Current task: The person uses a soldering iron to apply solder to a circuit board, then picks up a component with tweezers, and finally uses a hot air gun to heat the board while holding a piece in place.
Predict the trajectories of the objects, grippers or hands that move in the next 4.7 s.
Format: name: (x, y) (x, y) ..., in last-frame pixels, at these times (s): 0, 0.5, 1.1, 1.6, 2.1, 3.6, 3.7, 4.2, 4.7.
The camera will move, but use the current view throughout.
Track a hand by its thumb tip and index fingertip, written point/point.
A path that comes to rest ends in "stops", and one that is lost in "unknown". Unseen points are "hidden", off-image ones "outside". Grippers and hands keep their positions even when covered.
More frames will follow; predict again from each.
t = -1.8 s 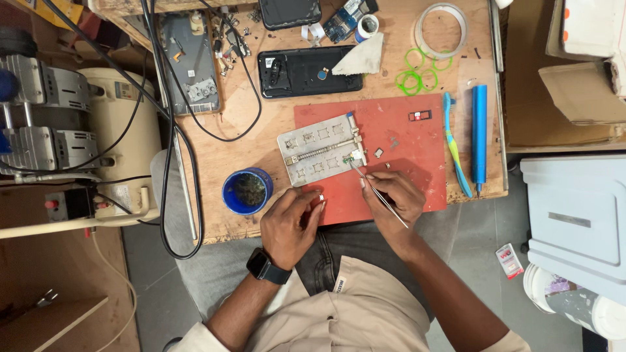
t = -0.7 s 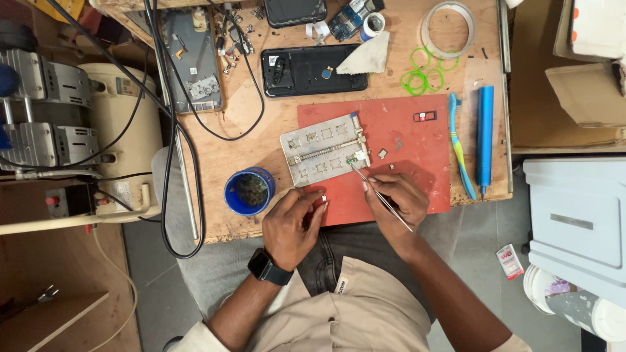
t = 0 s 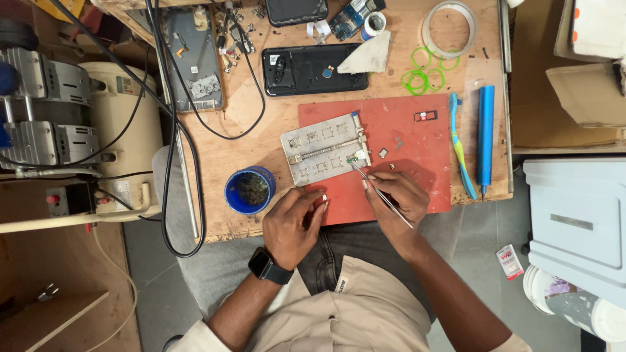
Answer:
metal tweezers: (383, 197) (385, 197) (388, 198) (390, 198) (385, 198) (384, 201) (384, 202) (385, 203) (435, 217)
right hand: (367, 182)/(372, 179) (369, 183)/(374, 182) (372, 181)/(377, 179) (374, 180)/(378, 178) (369, 183)/(373, 181) (369, 185)/(374, 182) (370, 186)/(374, 182) (369, 186)/(374, 183) (419, 196)/(426, 196)

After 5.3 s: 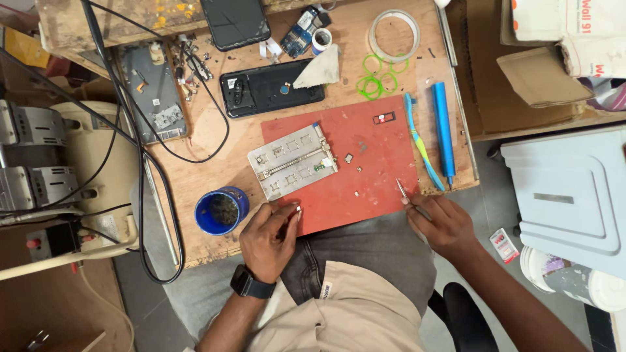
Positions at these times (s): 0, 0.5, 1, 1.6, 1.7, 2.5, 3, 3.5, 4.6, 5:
metal tweezers: (415, 206) (423, 221) (420, 209) (423, 210) (420, 212) (342, 224) (346, 229) (339, 228) (342, 231) (344, 232)
right hand: (411, 210)/(410, 207) (415, 226)/(410, 205) (421, 218)/(422, 202) (432, 232)/(421, 202) (423, 220)/(418, 203) (347, 233)/(350, 230) (346, 236)/(349, 237) (342, 230)/(341, 233) stops

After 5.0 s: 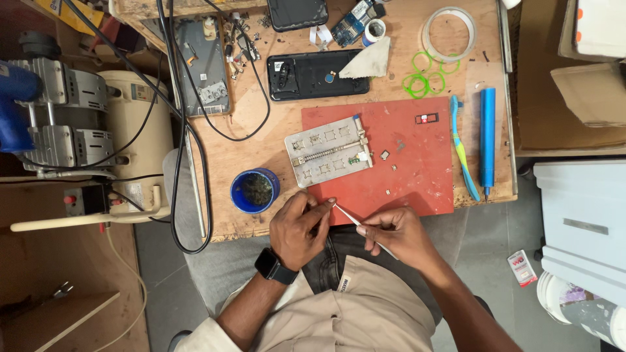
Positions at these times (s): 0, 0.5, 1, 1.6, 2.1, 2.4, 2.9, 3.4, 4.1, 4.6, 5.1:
metal tweezers: (365, 230) (367, 230) (382, 214) (392, 217) (426, 195) (411, 199) (370, 214) (371, 221) (367, 227) (370, 226) (362, 217)
tiny silver component: (335, 203) (341, 204) (363, 180) (376, 183) (416, 155) (401, 159) hidden hidden (347, 200) (351, 194) (344, 185)
black hot air gun: hidden hidden outside outside (78, 45) (282, 167) (324, 130) (315, 129) (305, 124) (305, 126) (299, 125)
left hand: (327, 211)/(332, 200) (323, 225)/(329, 208) outside outside unknown
right hand: (361, 228)/(361, 231) (369, 233)/(368, 235) (384, 218)/(380, 215) (394, 219)/(391, 217) (425, 198)/(421, 199) (411, 200)/(406, 203) (369, 211)/(364, 215) (371, 221)/(368, 224) (371, 232)/(370, 235) (373, 228)/(370, 233) (363, 219)/(361, 226)

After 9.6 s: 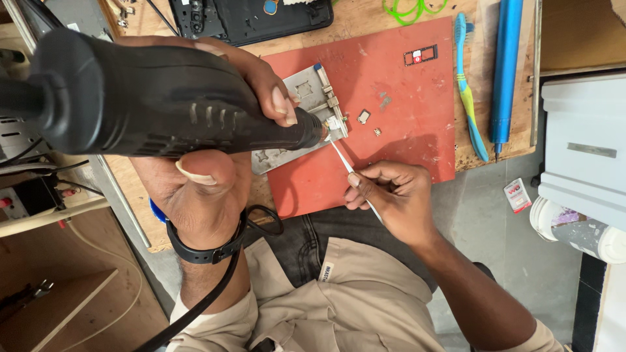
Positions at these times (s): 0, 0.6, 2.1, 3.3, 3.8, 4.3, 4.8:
black hot air gun: (161, 101) (164, 98) (173, 106) (165, 103) (164, 105) (162, 105) (183, 106)
left hand: (204, 187)/(199, 63) (209, 183)/(204, 64) (206, 189)/(210, 67) (205, 190)/(197, 63) (200, 185)/(190, 59) (200, 186)/(192, 65) (223, 182)/(215, 69)

